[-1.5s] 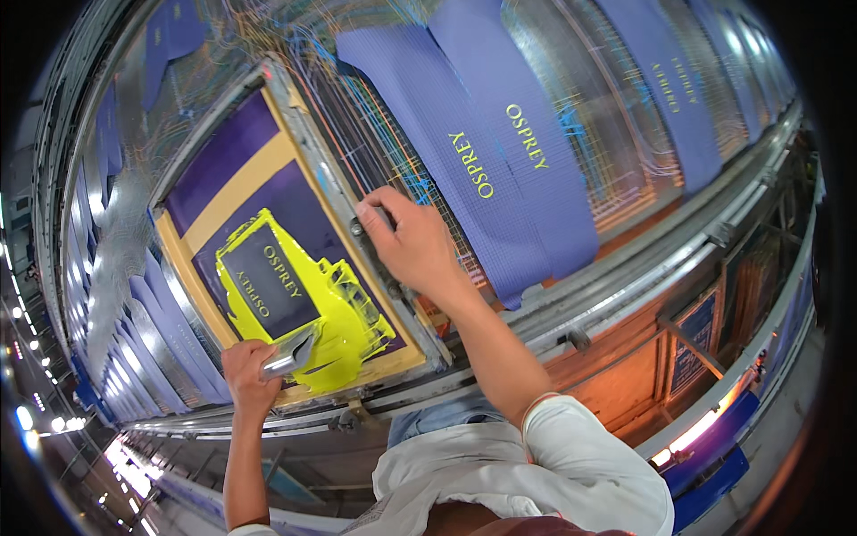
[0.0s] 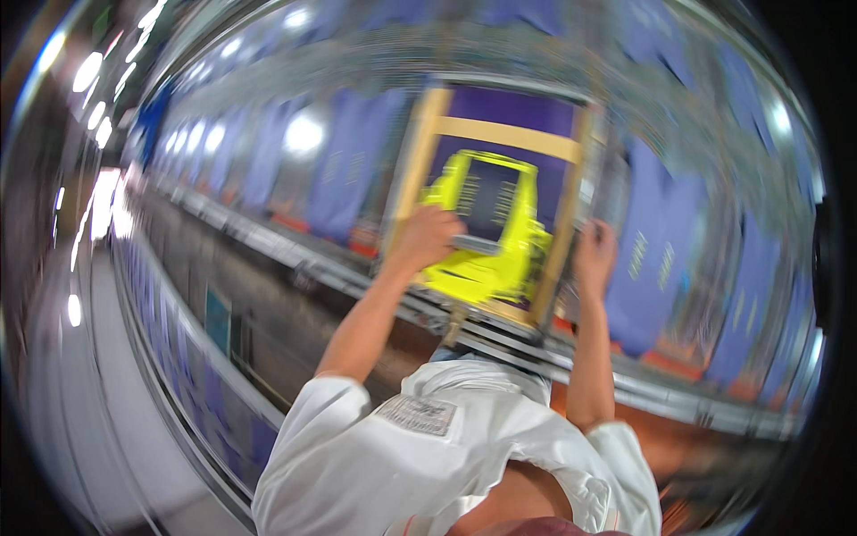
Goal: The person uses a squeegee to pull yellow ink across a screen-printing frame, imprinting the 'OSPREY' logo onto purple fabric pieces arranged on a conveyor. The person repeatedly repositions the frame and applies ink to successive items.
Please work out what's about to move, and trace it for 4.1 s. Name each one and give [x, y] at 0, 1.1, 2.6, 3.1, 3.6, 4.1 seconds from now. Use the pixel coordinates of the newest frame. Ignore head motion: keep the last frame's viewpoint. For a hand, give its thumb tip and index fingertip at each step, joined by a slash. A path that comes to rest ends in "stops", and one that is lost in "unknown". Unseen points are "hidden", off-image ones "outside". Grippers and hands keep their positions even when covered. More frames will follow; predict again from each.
metal-handled squeegee: [466, 241] [476, 273] [517, 157] [497, 255] [499, 230] [492, 229]
left hand: [447, 249]/[457, 236] [465, 280]/[460, 268] [505, 160]/[500, 154] [482, 251]/[485, 252] [491, 239]/[488, 228] [482, 241]/[479, 227]
right hand: [589, 222]/[593, 222] [603, 225]/[601, 229] [532, 166]/[537, 162] [517, 270]/[513, 253] [510, 242]/[505, 227] [500, 238]/[498, 223]

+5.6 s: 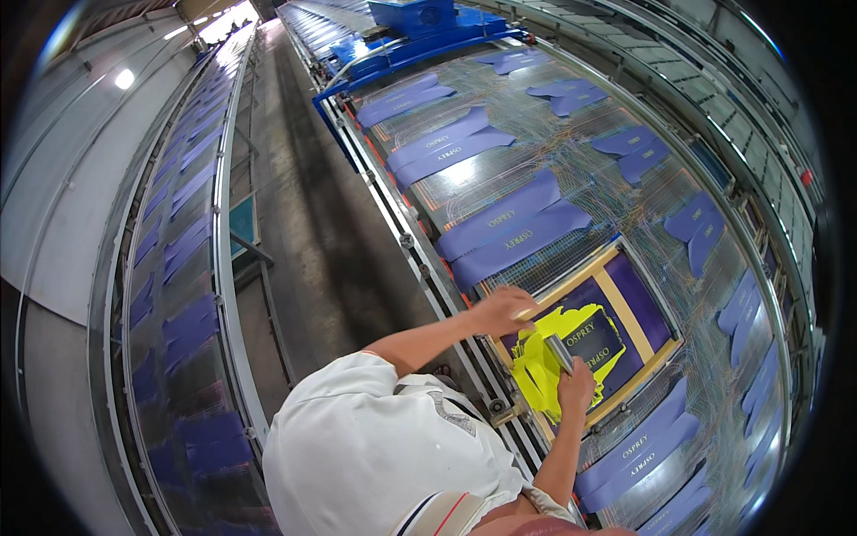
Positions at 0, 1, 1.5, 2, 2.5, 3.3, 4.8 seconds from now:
metal-handled squeegee: [562, 358] [591, 388] [573, 379] [560, 368] [553, 356] [601, 337] [489, 265]
left hand: [529, 331]/[537, 308] [329, 123]/[331, 126] [338, 125]/[331, 123] [522, 335]/[552, 312] [544, 354]/[549, 348] [593, 332]/[595, 331] [492, 254]/[495, 259]
right hand: [564, 372]/[571, 363] [588, 405]/[597, 400] [572, 392]/[577, 383] [561, 381]/[564, 374] [629, 407]/[623, 413] [633, 408]/[626, 413] [571, 304]/[569, 312]

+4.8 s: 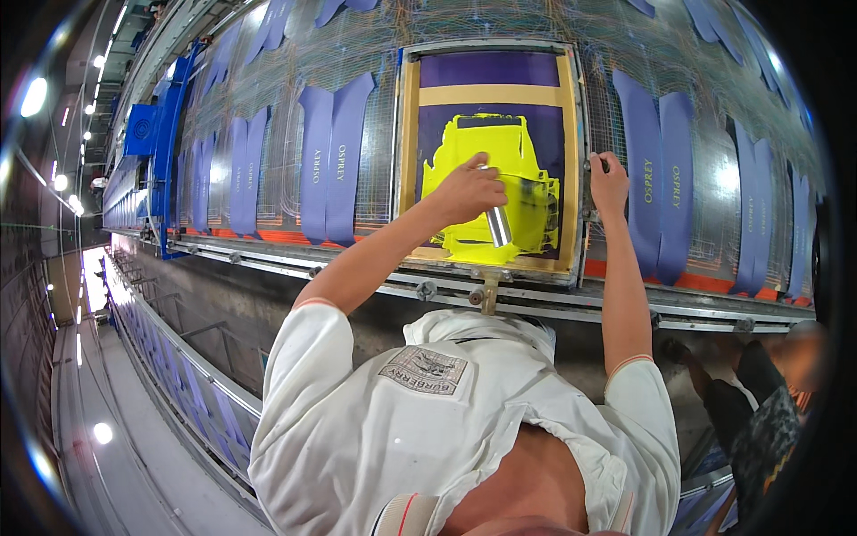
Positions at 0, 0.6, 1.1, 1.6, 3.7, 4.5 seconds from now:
screen-printing frame with yellow ink: [491, 161] [491, 161] [491, 161] [491, 161] [420, 152] [351, 156]
metal-handled squeegee: [495, 214] [459, 201] [488, 142] [496, 114] [419, 199] [347, 175]
left hand: [484, 202]/[493, 203] [465, 218]/[450, 219] [472, 150]/[474, 137] [479, 120]/[477, 115] [407, 210]/[406, 196] [340, 187]/[335, 177]
right hand: [593, 155]/[596, 162] [594, 152]/[598, 161] [589, 149]/[599, 149] [517, 122]/[519, 115] [527, 130]/[539, 137] [411, 135]/[427, 132]

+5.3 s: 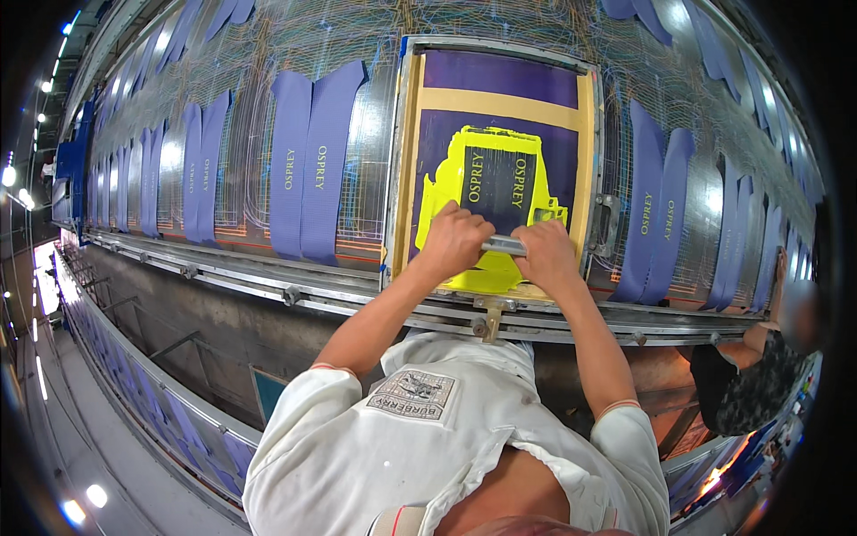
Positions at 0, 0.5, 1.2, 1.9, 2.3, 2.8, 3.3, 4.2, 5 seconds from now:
screen-printing frame with yellow ink: [495, 167] [495, 167] [492, 171] [327, 159] [335, 160] [335, 160] [335, 160] [335, 160] [222, 165]
metal-handled squeegee: [499, 245] [512, 129] [504, 236] [312, 215] [315, 219] [325, 131] [322, 163] [316, 222] [205, 214]
left hand: [479, 239]/[482, 235] [497, 139]/[493, 129] [481, 235]/[490, 224] [306, 223]/[301, 215] [309, 227]/[299, 216] [316, 144]/[309, 136] [310, 175]/[306, 165] [301, 229]/[303, 216] [202, 221]/[198, 215]
right hand: [517, 246]/[519, 237] [529, 144]/[530, 136] [612, 180]/[619, 186] [425, 151]/[435, 161] [426, 152]/[439, 163] [335, 145]/[339, 132] [336, 174]/[333, 164] [380, 169]/[393, 155] [263, 153]/[275, 156]

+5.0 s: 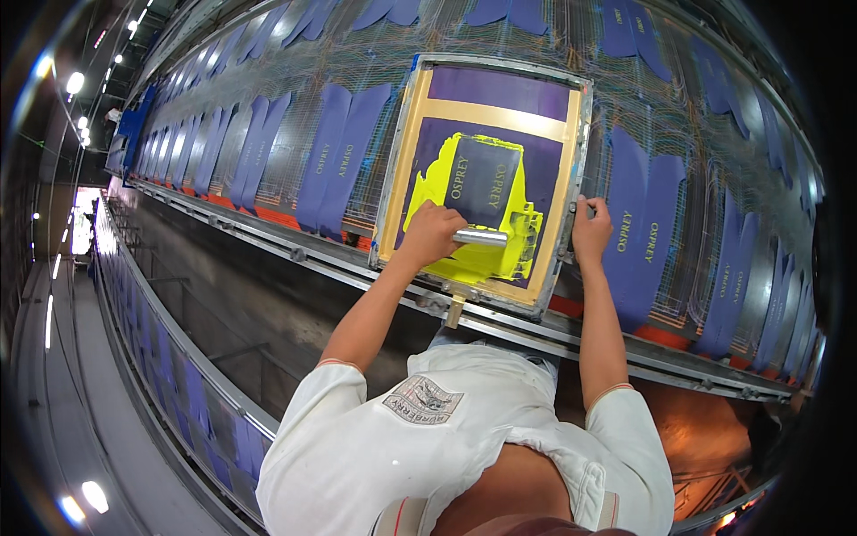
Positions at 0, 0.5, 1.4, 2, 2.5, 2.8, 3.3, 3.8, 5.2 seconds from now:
screen-printing frame with yellow ink: [485, 181] [487, 181] [487, 181] [487, 181] [488, 184] [393, 162] [364, 163] stops
metal-handled squeegee: [473, 236] [488, 189] [497, 168] [478, 234] [476, 235] [373, 204] [331, 220] [357, 129] [338, 204]
left hand: [462, 242]/[462, 234] [476, 199]/[469, 186] [481, 176]/[479, 166] [460, 232]/[463, 222] [453, 236]/[457, 226] [366, 207]/[366, 198] [325, 221]/[322, 214] [350, 135]/[346, 132] [328, 206]/[329, 198]
right hand: [583, 198]/[587, 205] [567, 179]/[578, 181] [509, 182]/[514, 173] [490, 242]/[496, 226] [593, 192]/[598, 205] [478, 167]/[486, 176] [434, 163]/[444, 171] [363, 139]/[370, 133] [419, 165]/[433, 162]

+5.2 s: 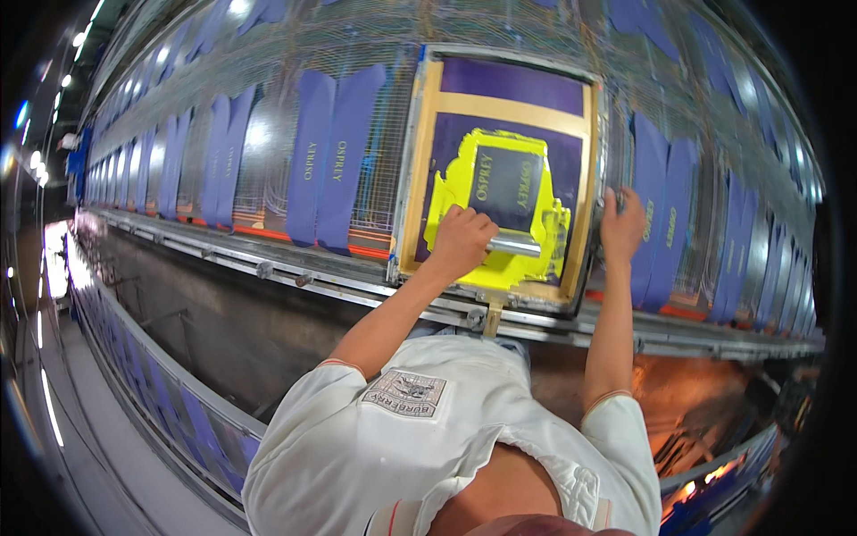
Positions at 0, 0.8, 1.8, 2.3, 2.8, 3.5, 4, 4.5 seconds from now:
screen-printing frame with yellow ink: [499, 174] [351, 152] [353, 155] [353, 155] [353, 155] [300, 152] [246, 157] [236, 154]
metal-handled squeegee: [506, 243] [329, 211] [345, 175] [353, 121] [337, 213] [274, 195] [230, 215] [233, 139]
left hand: [484, 243]/[493, 234] [323, 215]/[318, 211] [332, 172]/[329, 172] [340, 131]/[336, 126] [323, 212]/[324, 206] [269, 199]/[268, 189] [224, 217]/[220, 212] [234, 146]/[229, 144]
right hand: [599, 196]/[609, 193] [445, 153]/[452, 163] [363, 178]/[360, 171] [367, 132]/[371, 125] [349, 218]/[352, 203] [371, 136]/[383, 146] [299, 146]/[309, 153] [237, 136]/[249, 127]

